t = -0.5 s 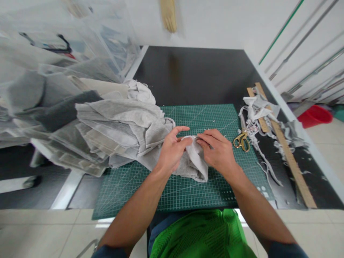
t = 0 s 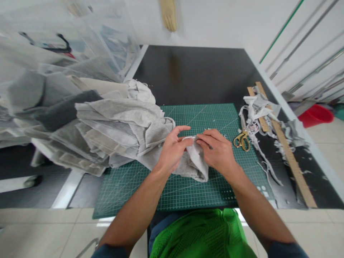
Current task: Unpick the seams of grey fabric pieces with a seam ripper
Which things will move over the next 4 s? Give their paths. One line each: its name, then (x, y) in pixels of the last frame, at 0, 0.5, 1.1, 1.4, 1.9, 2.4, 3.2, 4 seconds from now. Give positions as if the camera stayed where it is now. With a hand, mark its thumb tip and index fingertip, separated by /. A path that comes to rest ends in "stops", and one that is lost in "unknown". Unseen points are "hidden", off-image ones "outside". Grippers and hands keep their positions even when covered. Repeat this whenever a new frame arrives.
small dark seam ripper: (205, 142) (221, 130) (216, 137) (221, 136) (214, 141) (219, 132) (206, 141) (208, 142)
left hand: (195, 141)/(191, 129) (193, 139)/(190, 129) (194, 140)/(188, 130) (193, 136)/(187, 129) (197, 139)/(192, 136) (192, 135)/(185, 131) (193, 138)/(189, 129) (194, 140)/(190, 129)
right hand: (201, 140)/(195, 138) (215, 129)/(213, 124) (204, 138)/(203, 140) (209, 132)/(209, 138) (201, 140)/(200, 139) (210, 134)/(212, 120) (203, 139)/(197, 134) (203, 139)/(197, 135)

